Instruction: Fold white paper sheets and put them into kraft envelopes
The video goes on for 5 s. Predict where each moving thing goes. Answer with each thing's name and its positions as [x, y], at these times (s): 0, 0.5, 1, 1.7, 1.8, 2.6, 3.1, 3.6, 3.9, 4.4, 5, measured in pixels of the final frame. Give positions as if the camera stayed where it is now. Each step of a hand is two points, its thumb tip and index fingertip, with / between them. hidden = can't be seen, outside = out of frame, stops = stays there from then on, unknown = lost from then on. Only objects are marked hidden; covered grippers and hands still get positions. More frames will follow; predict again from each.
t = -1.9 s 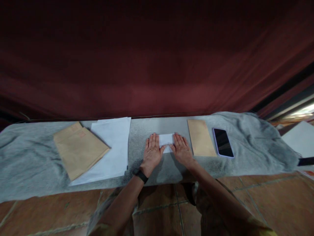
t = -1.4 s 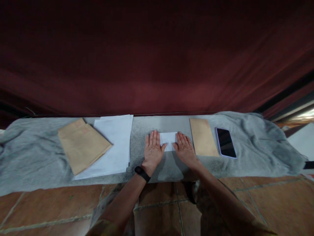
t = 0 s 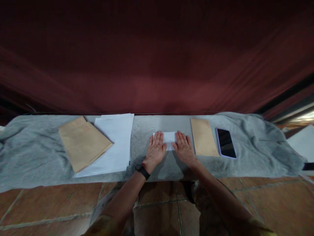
left hand: [164, 145]/[162, 135] [159, 142]/[155, 132] [173, 145]/[173, 135] [168, 143]/[169, 134] [168, 144]/[167, 134] [158, 144]/[153, 135] [167, 145]/[168, 135] [165, 142]/[157, 133] [162, 141]/[154, 132] [161, 141]/[158, 130] [162, 138]/[163, 132]
right hand: [173, 144]/[176, 134] [176, 143]/[178, 133] [177, 143]/[178, 134] [171, 144]/[172, 135] [172, 144]/[174, 135] [177, 143]/[178, 134] [170, 145]/[169, 136] [173, 142]/[176, 133] [174, 143]/[177, 133] [179, 140]/[180, 133] [178, 139]/[179, 130]

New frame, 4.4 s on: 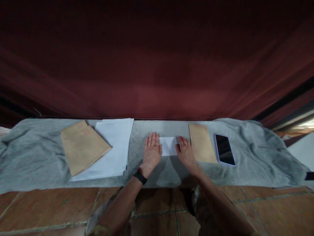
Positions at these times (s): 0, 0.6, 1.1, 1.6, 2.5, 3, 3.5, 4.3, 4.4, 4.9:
folded white paper sheet: [167, 146] [166, 147] [168, 133] [164, 143] [164, 146] stops
left hand: [159, 146]/[157, 135] [160, 143]/[162, 137] [161, 141]/[164, 141] [164, 156]/[168, 152] [164, 151]/[165, 140] [162, 150]/[159, 139] [160, 148]/[152, 139] [167, 159]/[169, 147] [166, 159]/[168, 146] [165, 156]/[162, 144]
right hand: [177, 146]/[178, 138] [177, 144]/[177, 135] [187, 132]/[183, 129] [171, 147]/[168, 142] [164, 148]/[163, 140] [165, 152]/[166, 142] [170, 150]/[174, 139] [163, 156]/[163, 145] [163, 157]/[164, 145] [170, 156]/[168, 146]

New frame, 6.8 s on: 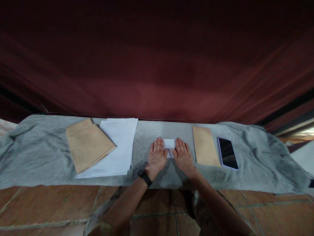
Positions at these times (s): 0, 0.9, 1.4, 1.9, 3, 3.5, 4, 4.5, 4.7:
folded white paper sheet: [169, 147] [167, 148] [180, 136] [170, 147] [168, 149] stops
left hand: [165, 151]/[162, 141] [162, 146]/[160, 144] [163, 141]/[163, 140] [158, 150]/[155, 136] [167, 156]/[168, 144] [165, 154]/[158, 143] [157, 153]/[154, 142] [171, 165]/[173, 153] [171, 165]/[173, 152]
right hand: [173, 151]/[176, 141] [174, 150]/[177, 140] [182, 141]/[175, 139] [184, 146]/[183, 143] [167, 155]/[167, 144] [172, 155]/[173, 144] [177, 153]/[179, 143] [167, 159]/[164, 148] [168, 158]/[167, 147]

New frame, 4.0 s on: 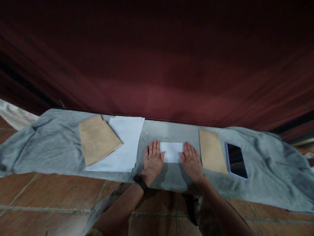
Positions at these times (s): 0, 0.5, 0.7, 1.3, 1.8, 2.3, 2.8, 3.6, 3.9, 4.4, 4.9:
left hand: [162, 153]/[159, 142] [176, 166]/[178, 155] [175, 167]/[178, 154] [175, 162]/[172, 148] [175, 163]/[173, 149] [175, 160]/[174, 149] [165, 150]/[164, 141] [176, 156]/[172, 146] [181, 164]/[174, 149] [178, 162]/[174, 151] [170, 163]/[163, 151]
right hand: [182, 155]/[184, 145] [171, 160]/[169, 149] [173, 159]/[172, 148] [179, 158]/[180, 147] [183, 157]/[184, 146] [181, 157]/[180, 146] [179, 158]/[178, 147] [171, 163]/[169, 151] [175, 164]/[173, 150] [179, 158]/[179, 148] [182, 157]/[185, 148]

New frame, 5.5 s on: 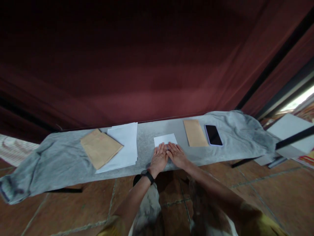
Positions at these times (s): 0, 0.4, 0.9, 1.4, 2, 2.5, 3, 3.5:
left hand: [166, 154]/[166, 146] [166, 155]/[163, 146] [166, 153]/[165, 145] [168, 155]/[163, 146] [165, 154]/[165, 145] [163, 152]/[157, 145] [142, 132]/[139, 127] [121, 128]/[119, 119]
right hand: [168, 153]/[167, 146] [172, 151]/[171, 143] [168, 154]/[167, 146] [174, 150]/[175, 142] [168, 155]/[165, 146] [172, 150]/[173, 142] [170, 146]/[171, 139] [169, 145]/[169, 138]

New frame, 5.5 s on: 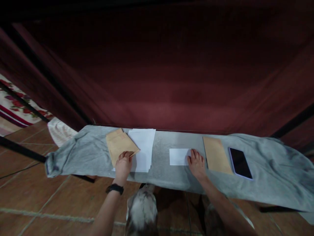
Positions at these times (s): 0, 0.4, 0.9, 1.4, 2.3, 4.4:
kraft envelope: [123, 147] [123, 147] [163, 155] [171, 157] [171, 158] [178, 161]
left hand: [131, 156]/[132, 152] [137, 155]/[138, 155] [179, 175]/[178, 157] [178, 174]/[178, 149] [179, 172]/[180, 151] [179, 175]/[185, 157]
right hand: [190, 157]/[191, 150] [181, 159]/[180, 151] [178, 163]/[175, 161] [186, 159]/[182, 157] [186, 161]/[184, 159] [168, 163]/[168, 157]

